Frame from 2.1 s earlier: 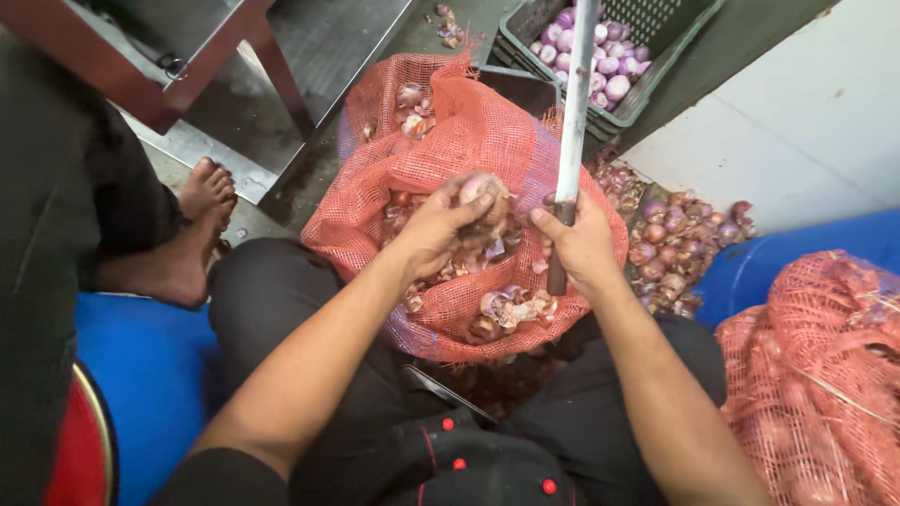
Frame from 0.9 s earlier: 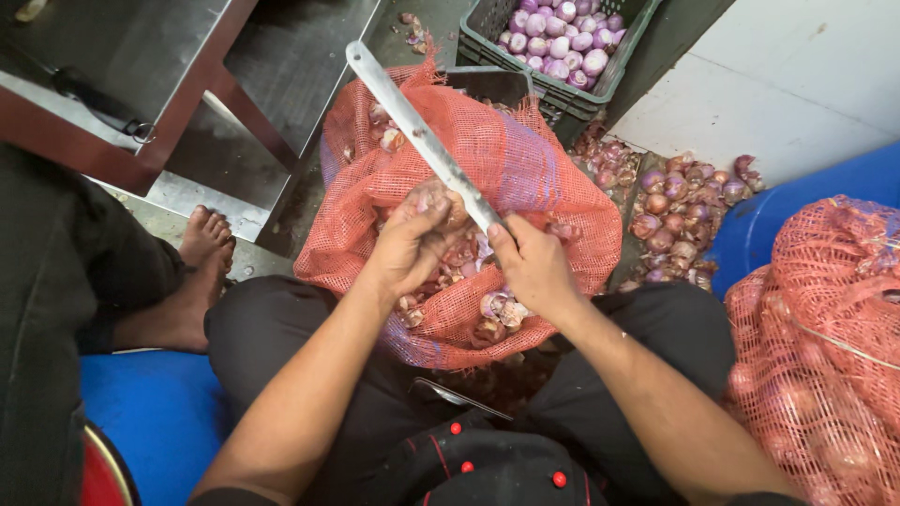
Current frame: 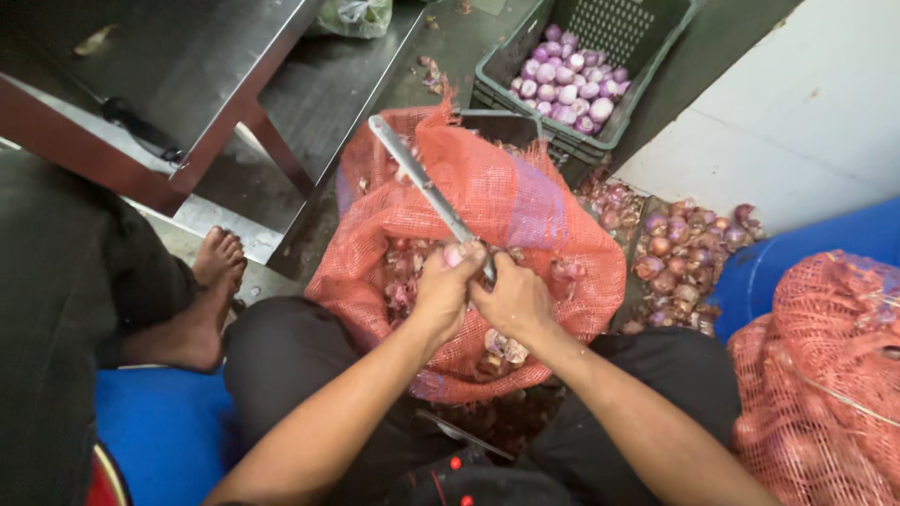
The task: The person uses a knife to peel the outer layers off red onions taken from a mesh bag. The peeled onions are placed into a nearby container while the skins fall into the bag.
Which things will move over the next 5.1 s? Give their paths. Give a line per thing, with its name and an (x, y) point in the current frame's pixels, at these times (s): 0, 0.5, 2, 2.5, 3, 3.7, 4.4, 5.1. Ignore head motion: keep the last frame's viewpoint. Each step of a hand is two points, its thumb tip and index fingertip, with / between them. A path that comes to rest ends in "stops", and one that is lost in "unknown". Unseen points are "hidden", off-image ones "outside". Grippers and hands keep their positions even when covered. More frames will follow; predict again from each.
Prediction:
long steel knife: (437, 201) (470, 187) (493, 176) (509, 181) (507, 192) (506, 209) (475, 183) (434, 215)
large red onion: (461, 259) (479, 247) (472, 243) (473, 253) (476, 261) (473, 254) (445, 250) (429, 248)
left hand: (479, 254)/(474, 245) (459, 236)/(476, 229) (480, 270)/(459, 213) (483, 285)/(472, 232) (484, 263)/(478, 237) (465, 240)/(467, 223) (426, 216)/(462, 234) (424, 219)/(451, 224)
right hand: (469, 277)/(494, 268) (481, 264)/(485, 270) (492, 264)/(492, 258) (504, 255)/(501, 262) (502, 257)/(501, 259) (490, 271)/(499, 262) (506, 253)/(501, 269) (493, 271)/(495, 292)

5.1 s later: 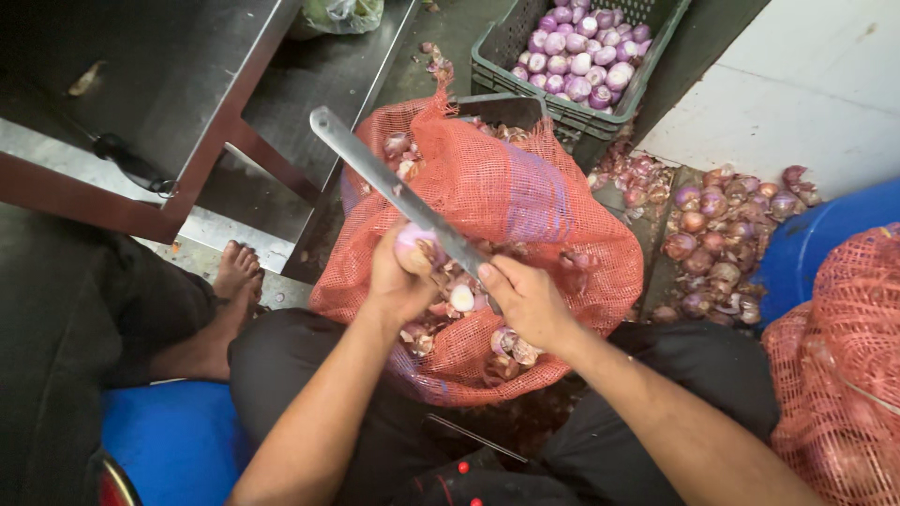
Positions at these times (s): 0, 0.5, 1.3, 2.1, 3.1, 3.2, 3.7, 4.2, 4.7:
long steel knife: (419, 214) (403, 207) (468, 212) (490, 174) (425, 220) (418, 230) (469, 287) (409, 339) (407, 349)
large red onion: (419, 247) (446, 258) (429, 227) (463, 237) (465, 269) (464, 269) (467, 257) (452, 245) (424, 228)
left hand: (411, 217)/(439, 221) (428, 221)/(456, 227) (397, 198)/(433, 207) (466, 248)/(473, 223) (472, 301)/(481, 251) (473, 303)/(481, 252) (469, 295)/(475, 227) (446, 251)/(452, 224) (391, 211)/(429, 216)
right hand: (484, 268)/(489, 288) (478, 272)/(485, 294) (490, 253)/(517, 251) (520, 239)/(518, 251) (484, 284)/(504, 267) (478, 289)/(501, 267) (480, 298)/(512, 283) (469, 326)/(495, 310) (464, 337)/(493, 320)

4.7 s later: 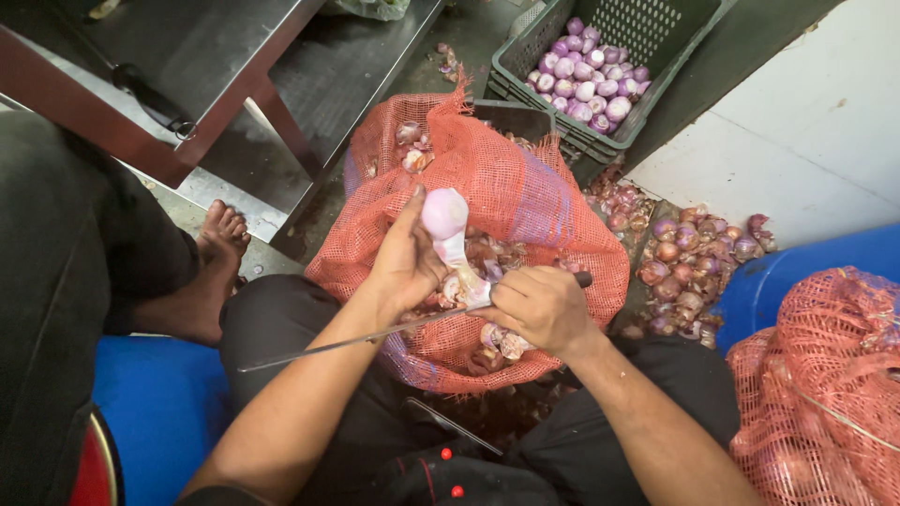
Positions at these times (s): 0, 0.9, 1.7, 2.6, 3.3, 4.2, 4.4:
long steel knife: (419, 323) (611, 161) (557, 167) (749, 126) (660, 162) (587, 164) (629, 160)
red mesh bag with purple stripe: (465, 245) (465, 245) (465, 245) (465, 245) (470, 251) (497, 235) (501, 242)
large red onion: (444, 214) (407, 203) (445, 234) hidden hidden hidden hidden
left hand: (416, 192)/(450, 203) (377, 171)/(436, 196) (415, 207)/(465, 225) (515, 171)/(517, 185) (491, 183)/(481, 172) (496, 43)/(483, 52) unknown
right hand: (476, 318)/(506, 305) (567, 247)/(557, 242) (516, 256)/(528, 242) (655, 182)/(672, 188) (616, 192)/(634, 196) (558, 233)/(602, 201) (603, 222)/(625, 212)

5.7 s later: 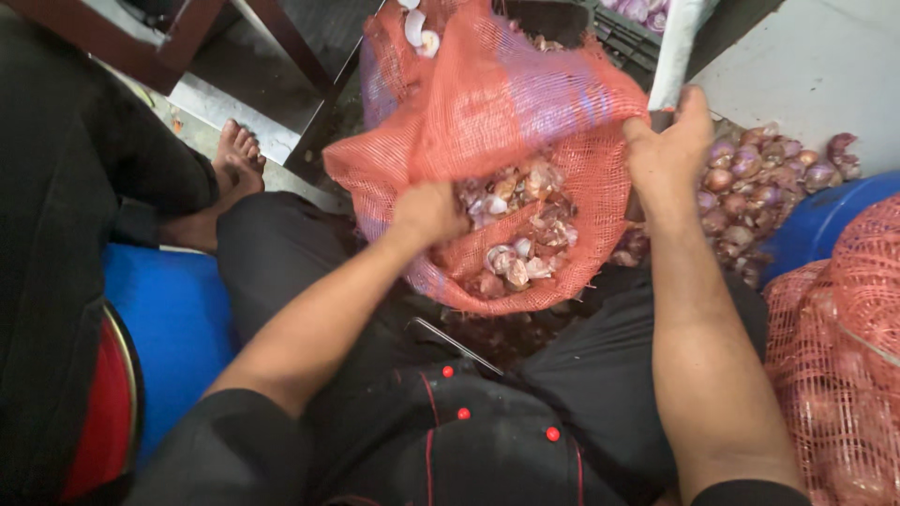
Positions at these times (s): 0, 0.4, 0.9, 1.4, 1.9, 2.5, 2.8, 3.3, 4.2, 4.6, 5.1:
long steel knife: (672, 63) (669, 42) (498, 55) (492, 69) (507, 79) (499, 75) (461, 86) (543, 69) (486, 83) (460, 89) (445, 82)
red mesh bag with purple stripe: (488, 162) (481, 145) (502, 149) stops
small purple onion: hidden (456, 133) (490, 127) (492, 124) (509, 138) (492, 107) (443, 37) (498, 148) hidden hidden hidden
small orange-skinned onion: hidden hidden hidden hidden hidden hidden hidden hidden (477, 152) (460, 140) (493, 139)
left hand: (456, 216)/(444, 197) (445, 114)/(472, 115) (496, 129)/(511, 111) (494, 129)/(506, 108) (479, 123)/(505, 125) (473, 106)/(501, 94) (433, 72)/(439, 17) (503, 175)/(521, 112) (468, 102)/(493, 131) (456, 104)/(477, 124) (475, 108)/(510, 121)
right hand: (634, 113)/(664, 97) (624, 104)/(654, 91) (522, 136)/(529, 154) (519, 148)/(526, 169) (532, 148)/(513, 159) (530, 149)/(516, 174) (521, 164)/(510, 185) (524, 150)/(542, 145) (509, 154)/(507, 181) (494, 170)/(492, 193) (506, 158)/(503, 175)

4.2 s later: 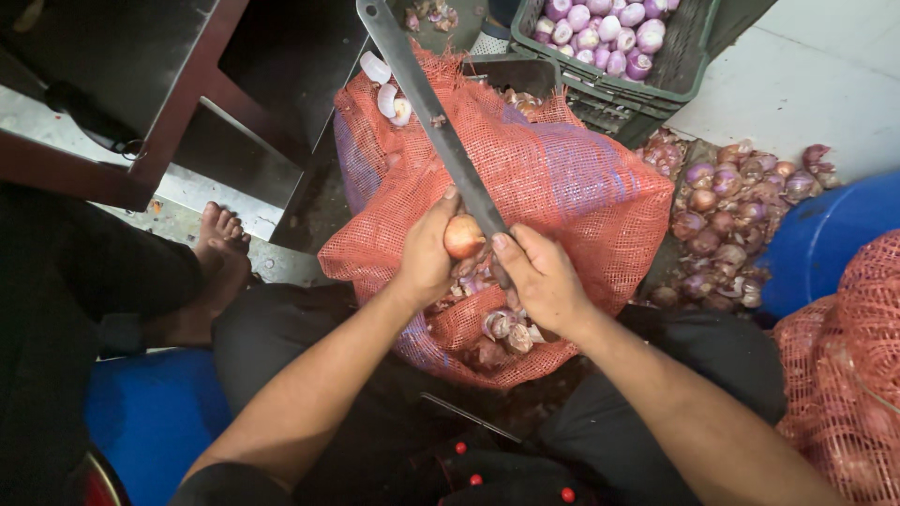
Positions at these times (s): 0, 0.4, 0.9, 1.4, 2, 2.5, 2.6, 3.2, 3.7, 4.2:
long steel knife: (463, 176) (438, 183) (422, 181) (391, 264) (479, 145) (456, 156) (450, 154) (468, 188) (538, 159) (534, 162)
small orange-skinned onion: (464, 236) (445, 225) (478, 223) (465, 198) (487, 216) (493, 232) (493, 236) (483, 221) stops
left hand: (447, 191)/(476, 214) (436, 193)/(460, 208) (455, 197)/(491, 203) (448, 193)/(470, 183) (478, 228)/(495, 192) (490, 258)/(501, 210) (487, 262)/(500, 213) (488, 248)/(476, 192) (481, 229)/(475, 196) (467, 204)/(482, 204)
right hand: (497, 240)/(498, 264) (484, 257)/(486, 276) (494, 246)/(493, 258) (479, 284)/(494, 287) (496, 244)/(520, 233) (514, 234)/(532, 241) (514, 234)/(535, 244) (504, 252)/(538, 246) (503, 248)/(524, 234) (512, 253)/(520, 232)

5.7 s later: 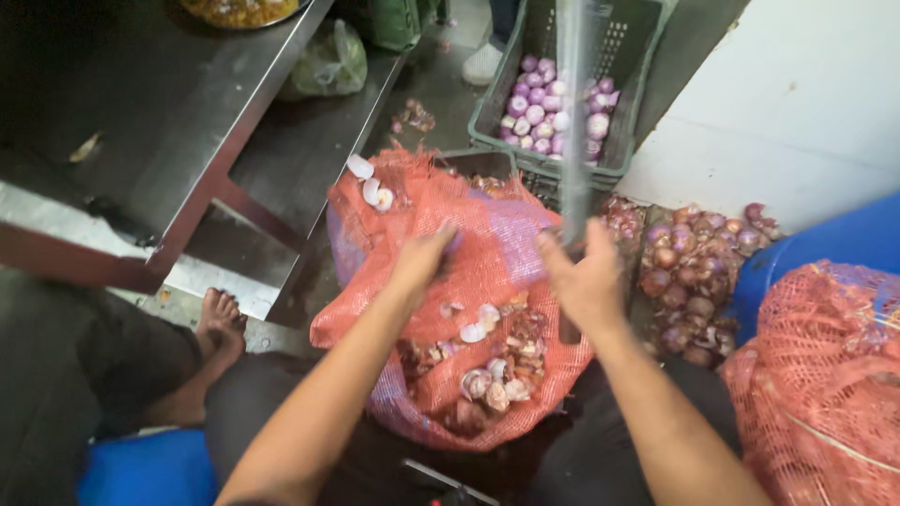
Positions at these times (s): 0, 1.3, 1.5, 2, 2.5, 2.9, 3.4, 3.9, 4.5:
long steel knife: (574, 169) (529, 201) (522, 202) (505, 213) (484, 199) (465, 228) (478, 227) (462, 230) (436, 235)
red mesh bag with purple stripe: (453, 302) (453, 302) (453, 302) (453, 302) (426, 295) (408, 338) (438, 334) (413, 331) (410, 305)
left hand: (453, 218)/(453, 236) (416, 346)/(405, 331) (416, 350)/(415, 345) (414, 359)/(409, 345) (385, 311)/(358, 303) (344, 293)/(354, 257) (345, 352)/(357, 288) (348, 295)/(338, 277) (404, 304)/(398, 307)
right hand: (541, 236)/(559, 238) (515, 247)/(525, 247) (513, 247)/(521, 221) (507, 255)/(520, 245) (499, 268)/(512, 262) (476, 291)/(499, 275) (484, 284)/(500, 249) (454, 290)/(477, 255) (447, 292)/(461, 263)

